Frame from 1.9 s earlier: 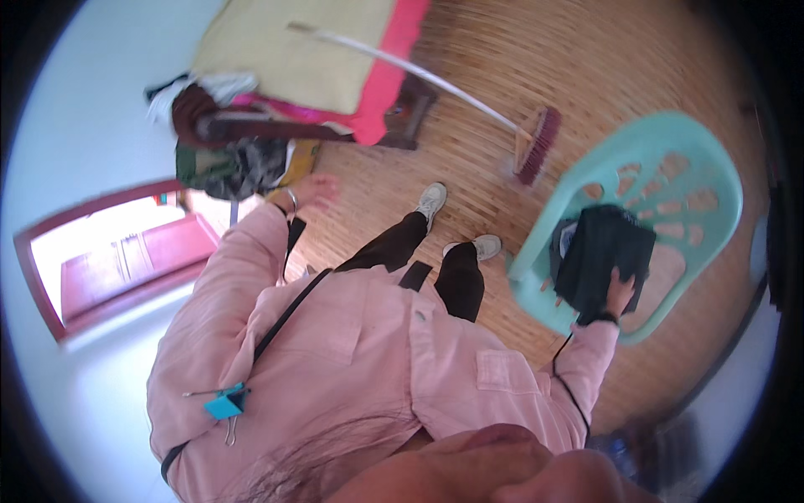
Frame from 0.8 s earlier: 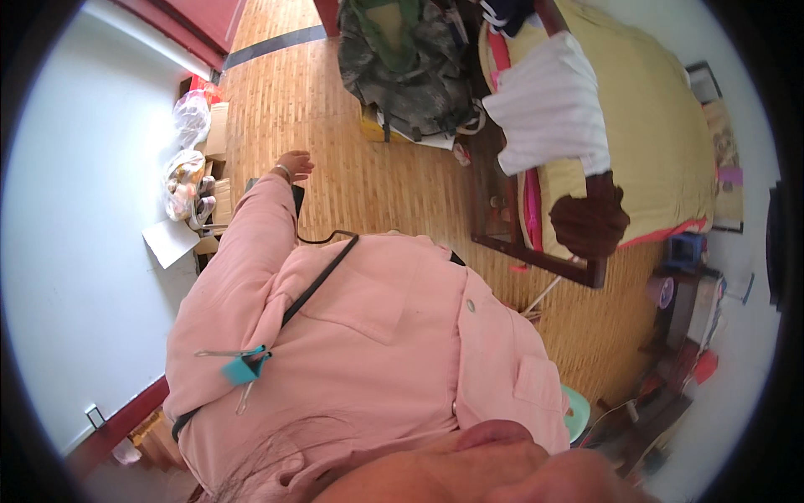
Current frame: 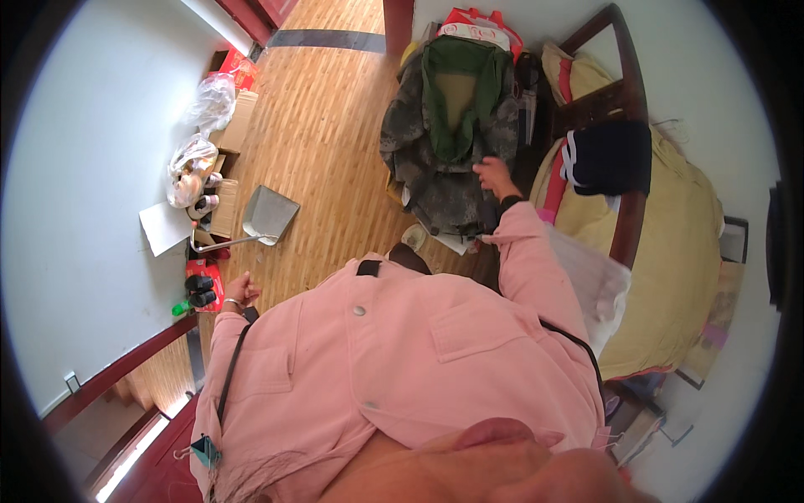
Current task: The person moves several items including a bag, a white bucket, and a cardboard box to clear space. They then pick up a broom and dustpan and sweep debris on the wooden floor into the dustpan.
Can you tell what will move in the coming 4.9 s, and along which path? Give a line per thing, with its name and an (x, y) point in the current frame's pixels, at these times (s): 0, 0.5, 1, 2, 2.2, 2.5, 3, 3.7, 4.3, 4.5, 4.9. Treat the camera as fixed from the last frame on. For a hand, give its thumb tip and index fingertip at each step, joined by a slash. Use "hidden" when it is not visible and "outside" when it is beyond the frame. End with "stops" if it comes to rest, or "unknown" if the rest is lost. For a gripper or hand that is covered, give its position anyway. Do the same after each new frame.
camouflage backpack: (452, 132) (450, 118) (443, 105) (474, 169) (468, 165) (486, 149) (523, 100) (531, 51) (527, 156) (528, 164) (530, 145)
white tissue pack with red print: (477, 35) (477, 35) (477, 35) (477, 35) (477, 35) (477, 35) (477, 35) (477, 35) (473, 82) (471, 87) (475, 78)
left hand: (245, 270)/(250, 280) (255, 258)/(257, 263) (368, 118)/(368, 108) (418, 226)/(449, 226) (412, 220)/(438, 208) (443, 204)/(467, 192) (468, 171)/(499, 146) (500, 138)/(525, 124) (466, 74)/(462, 57) (455, 89)/(457, 70) (468, 101)/(479, 77)
right hand: (474, 165)/(483, 158) (503, 85)/(525, 65) (544, 116)/(545, 109) (570, 282)/(573, 256) (552, 267)/(562, 244) (585, 217)/(596, 207) (641, 196)/(653, 184) (660, 194)/(676, 185) (647, 249)/(658, 237) (642, 253)/(655, 242) (641, 226)/(654, 220)

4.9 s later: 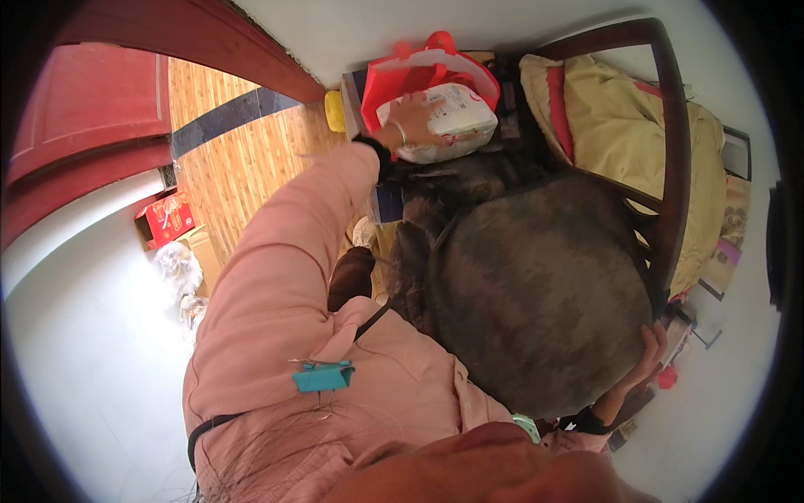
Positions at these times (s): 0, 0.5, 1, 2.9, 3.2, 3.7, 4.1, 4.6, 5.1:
camouflage backpack: (534, 283) (533, 280) (533, 284) (569, 144) (569, 144) (569, 144) (460, 123) (419, 79) (388, 65)
white tissue pack with red print: (440, 122) (432, 119) (417, 126) (428, 154) (448, 151) (464, 68) (450, 63) (431, 17) (429, 5)
left hand: (441, 149)/(440, 101) (423, 127)/(409, 88) (402, 138)/(391, 100) (363, 204)/(365, 135) (408, 197)/(406, 115) (477, 58)/(470, 26) (449, 65)/(452, 18) (473, 46)/outside (457, 56)/outside
right hand: (633, 336)/(647, 328) (639, 332)/(650, 324) (635, 335)/(646, 328) (537, 195)/(579, 168) (452, 221)/(471, 188) (505, 84)/(501, 96) (479, 145)/(487, 151) (422, 142)/(414, 150) (399, 143)/(394, 153)

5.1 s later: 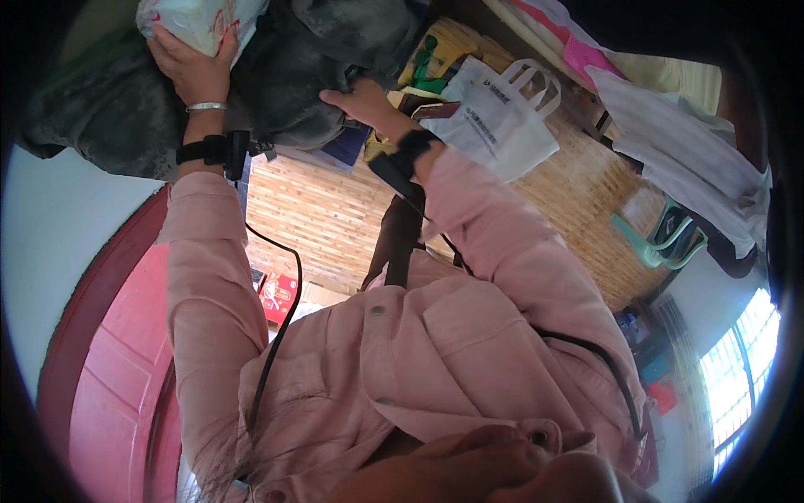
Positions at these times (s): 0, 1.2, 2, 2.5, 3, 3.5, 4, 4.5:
camouflage backpack: (239, 86) (214, 109) stops
white tissue pack with red print: (203, 21) (165, 74) stops
white tote bag: (492, 122) (473, 123) (422, 164) (494, 82) (501, 50) (524, 114) (443, 202) (432, 212)
yellow cardboard box: (440, 78) (440, 78) (440, 78) (440, 78) (448, 138) (463, 186) (398, 276) (422, 304)
left hand: (241, 26)/(163, 24) (409, 201)/(403, 195) (416, 198)/(416, 191) (430, 188)/(418, 194) (435, 164)/(431, 165) (423, 206)/(416, 205) (373, 300)/(369, 298) (378, 310)/(375, 311)
right hand: (329, 98)/(342, 103) (513, 130)/(518, 125) (409, 212)/(389, 216) (507, 56)/(515, 48) (527, 48)/(527, 25) (550, 116)/(555, 102) (474, 185)/(478, 175) (464, 178)/(463, 165)

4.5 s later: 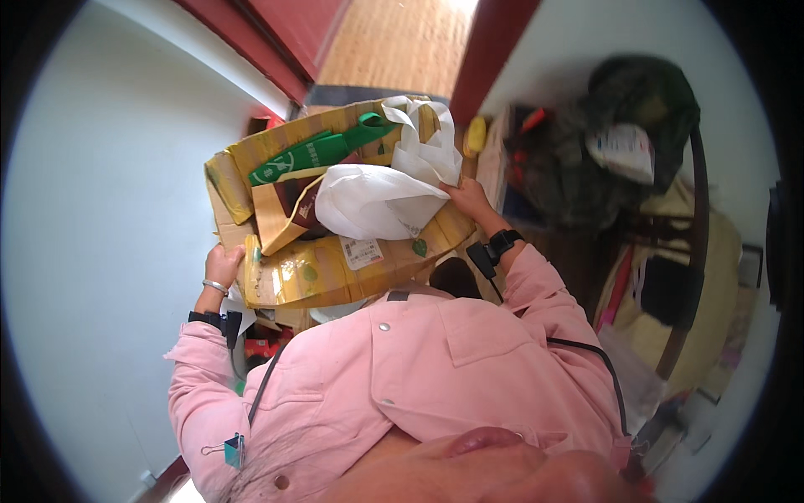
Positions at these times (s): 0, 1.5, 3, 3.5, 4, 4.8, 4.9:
white tote bag: (383, 192) (391, 165) (372, 169) (349, 162) (393, 77) (507, 44) (516, 46)
yellow cardboard box: (337, 207) (340, 210) (327, 205) (316, 201) (359, 84) (483, 34) (493, 36)
left hand: (239, 247)/(233, 250) (244, 264)/(241, 263) (242, 258)/(235, 253) (244, 259)/(235, 255) (314, 46)/(302, 47) outside outside
right hand: (438, 186)/(444, 180) (452, 201)/(461, 196) (448, 187)/(454, 184) (452, 185)/(454, 183) (486, 100)/(484, 106) (563, 61)/(561, 69) (568, 61)/(566, 69)

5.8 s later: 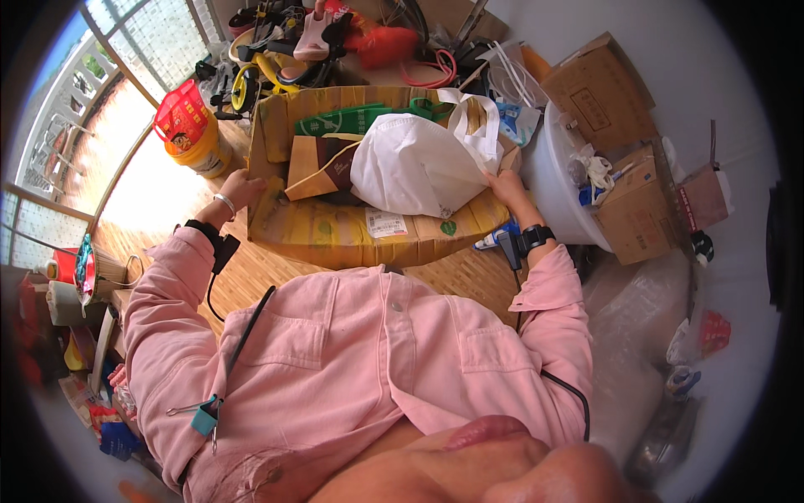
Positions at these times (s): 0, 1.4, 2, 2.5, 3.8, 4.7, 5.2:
white tote bag: (423, 161) (451, 172) (451, 172) hidden hidden hidden hidden
yellow cardboard box: (374, 176) (446, 190) (446, 190) (446, 190) (446, 190) (446, 190) hidden
left hand: (264, 182)/(259, 185) (435, 212)/(431, 217) (323, 432)/(323, 431) (356, 499)/(360, 494) outside unknown
right hand: (482, 172)/(495, 180) (492, 232)/(493, 224) (464, 302)/(457, 296) (389, 364)/(377, 361) unknown

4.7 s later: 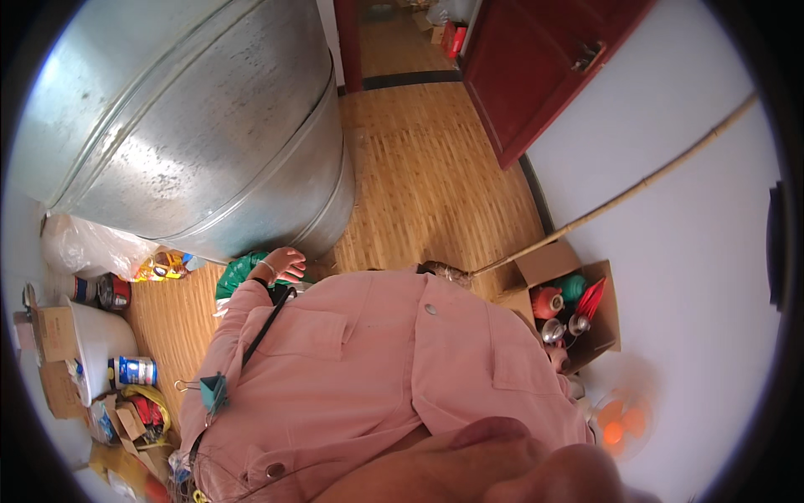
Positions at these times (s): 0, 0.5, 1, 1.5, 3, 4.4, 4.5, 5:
left hand: (301, 258)/(303, 261) (361, 114)/(360, 120) (388, 41)/(387, 47) (372, 16)/(374, 21) outside outside outside outside
right hand: (495, 326)/(495, 319) (476, 81)/(472, 78) (506, 61)/(507, 65) outside outside outside outside outside

